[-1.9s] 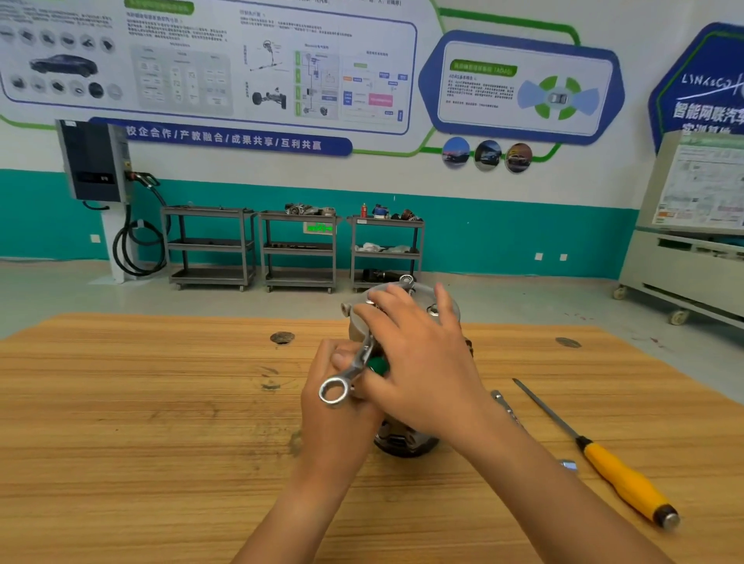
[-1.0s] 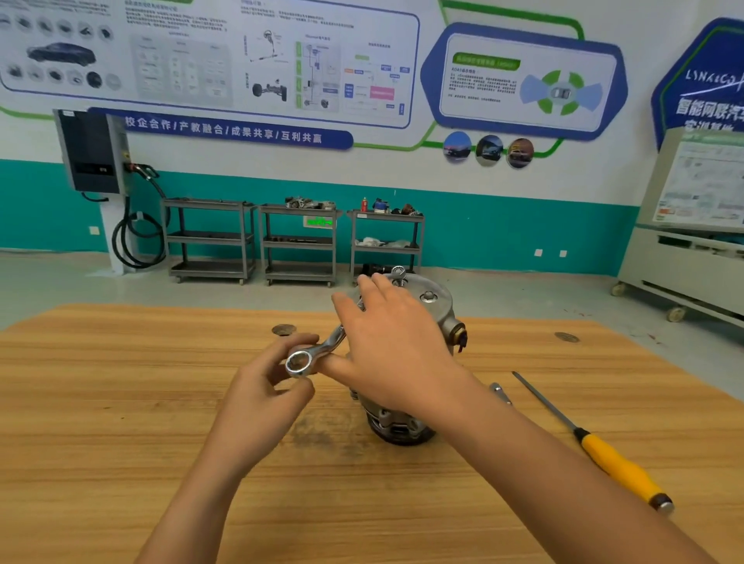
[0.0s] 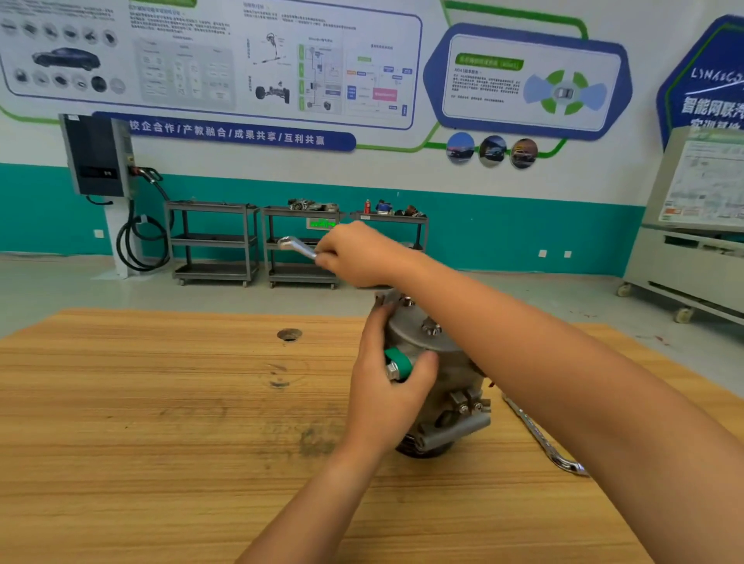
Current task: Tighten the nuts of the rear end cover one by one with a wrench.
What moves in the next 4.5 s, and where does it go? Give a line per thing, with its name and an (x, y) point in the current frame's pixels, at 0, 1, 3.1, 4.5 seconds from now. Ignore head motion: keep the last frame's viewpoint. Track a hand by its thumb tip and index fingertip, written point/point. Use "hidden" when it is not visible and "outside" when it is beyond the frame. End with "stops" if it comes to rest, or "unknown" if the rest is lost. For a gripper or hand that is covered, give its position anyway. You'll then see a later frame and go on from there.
silver offset ring wrench: (343, 259) (505, 253) (360, 250) (333, 239)
left hand: (438, 345)/(404, 294) (407, 343)/(393, 343) (430, 350)/(405, 344) (411, 355)/(406, 347)
right hand: (315, 255)/(322, 268) (511, 241)/(526, 234) (356, 250)/(342, 250) (294, 231)/(283, 219)

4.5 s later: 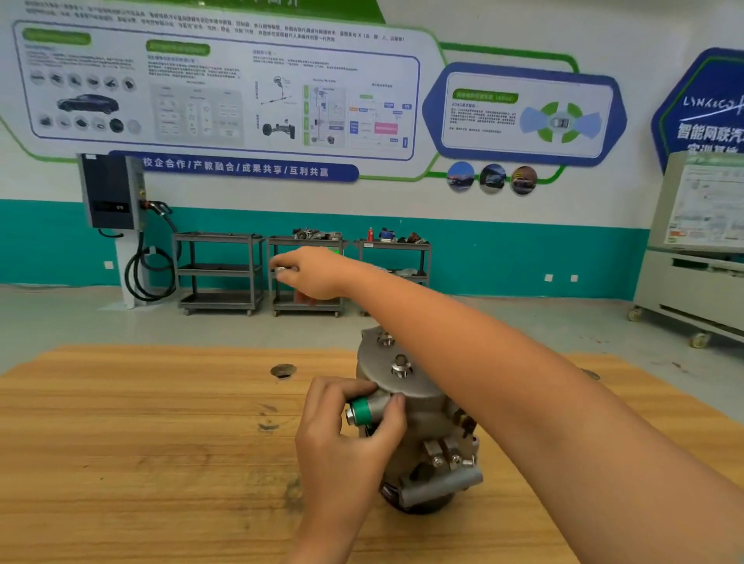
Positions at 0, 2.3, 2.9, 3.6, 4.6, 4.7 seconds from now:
silver offset ring wrench: (320, 276) (331, 321) (513, 300) (370, 278) (349, 292) (389, 265)
left hand: (398, 401)/(390, 392) (430, 415)/(411, 379) (421, 411)/(406, 365) (415, 411)/(402, 363) (430, 411)/(415, 362) (426, 415)/(410, 362)
right hand: (279, 269)/(270, 257) (301, 314)/(325, 333) (508, 283)/(516, 279) (355, 275)/(359, 275) (335, 281)/(333, 280) (382, 264)/(385, 267)

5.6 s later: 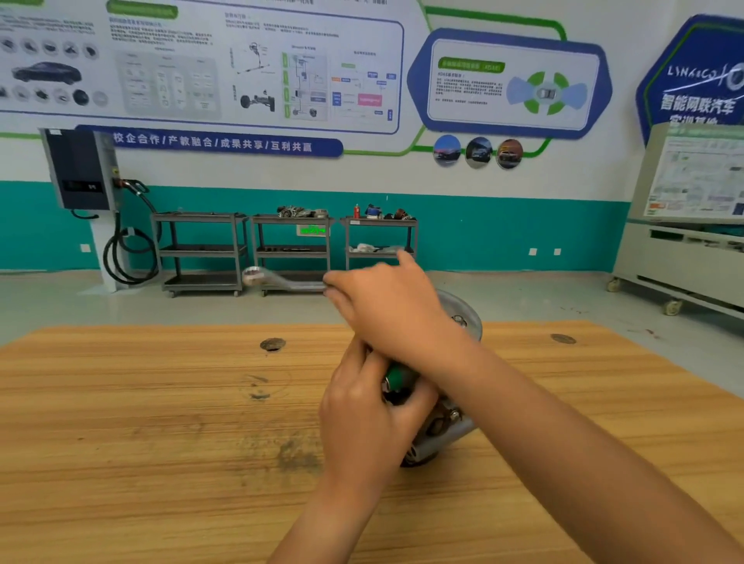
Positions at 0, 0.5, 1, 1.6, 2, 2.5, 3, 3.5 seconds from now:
silver offset ring wrench: (331, 286) (489, 265) (400, 342) (488, 348) (426, 341) (471, 342) (525, 396) (515, 394)
left hand: (420, 369)/(402, 351) (420, 369)/(397, 326) (395, 362)/(388, 340) (408, 369)/(394, 324) (408, 364)/(390, 330) (413, 367)/(394, 327) (417, 370)/(396, 328) (419, 371)/(398, 325)
right hand: (327, 277)/(326, 276) (478, 257)/(483, 249) (306, 356)/(304, 306) (493, 335)/(480, 331) (387, 369)/(385, 335) (476, 374)/(458, 351) (443, 305)/(417, 291) (592, 413)/(574, 387)

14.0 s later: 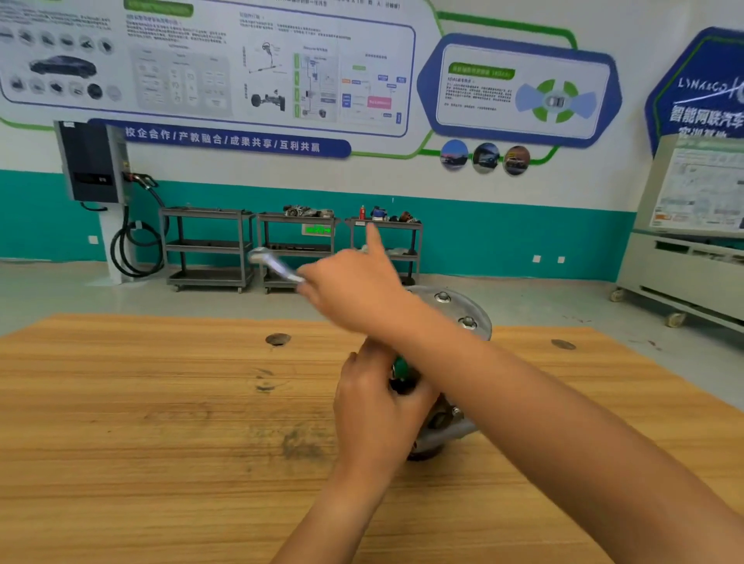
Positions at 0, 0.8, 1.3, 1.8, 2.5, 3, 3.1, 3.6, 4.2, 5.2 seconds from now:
silver offset ring wrench: (320, 287) (536, 345) (543, 324) (510, 324) (471, 319) (447, 305) (465, 326) (450, 306) (457, 282) (446, 281)
grey metal compressor: (432, 378) (434, 374) (446, 376) (413, 371) (379, 376) (367, 376) stops
silver cover nut: hidden (413, 336) (435, 332) (406, 325) (370, 328) (356, 329) (350, 331) stops
left hand: (421, 369)/(405, 328) (401, 359)/(393, 322) (426, 360)/(408, 333) (395, 356)/(376, 319) (367, 356)/(340, 302) (349, 355)/(323, 307) (345, 358)/(321, 308) stops
right hand: (300, 277)/(308, 287) (547, 351)/(552, 331) (560, 305)/(546, 309) (516, 307)/(487, 289) (513, 288)/(494, 280) (486, 270)/(461, 261) (509, 294)/(485, 284) (493, 272)/(469, 285) (505, 259)/(480, 267) (486, 256)/(492, 233)

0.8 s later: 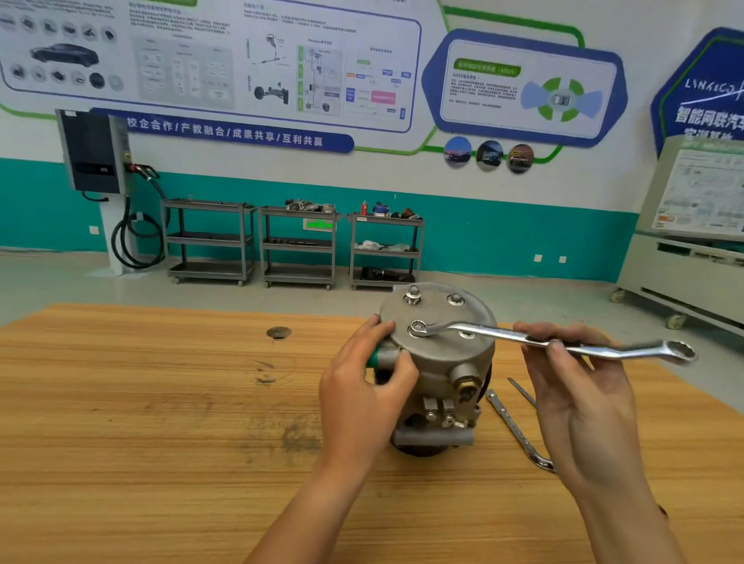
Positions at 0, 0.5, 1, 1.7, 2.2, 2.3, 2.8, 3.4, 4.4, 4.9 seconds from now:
silver offset ring wrench: (541, 342) (548, 321) (513, 321) (474, 315) (450, 301) (469, 322) (453, 302) (462, 278) (450, 277) (436, 265)
grey metal compressor: (437, 370) (449, 372) (416, 366) (381, 371) (370, 370) stops
silver cover nut: (418, 330) (439, 327) (410, 320) (374, 322) (360, 323) (355, 325) stops
silver cover nut: (413, 295) (413, 295) (413, 295) (413, 295) (413, 295) (413, 295) (413, 295) (413, 295) (340, 290) (340, 292)
left hand: (404, 354)/(396, 317) (429, 356)/(411, 329) (398, 351)/(380, 313) (370, 350)/(344, 295) (352, 349)/(327, 300) (348, 352)/(325, 301) (344, 353)/(324, 301) (343, 355)/(320, 302) (348, 357)/(322, 303) (349, 352)/(319, 304)
right hand: (551, 348)/(558, 328) (565, 303)/(550, 307) (520, 305)/(491, 286) (517, 285)/(499, 277) (491, 266)/(466, 257) (514, 291)/(490, 280) (497, 268)/(474, 281) (511, 256)/(486, 263) (491, 252)/(498, 229) (470, 232)/(465, 215)

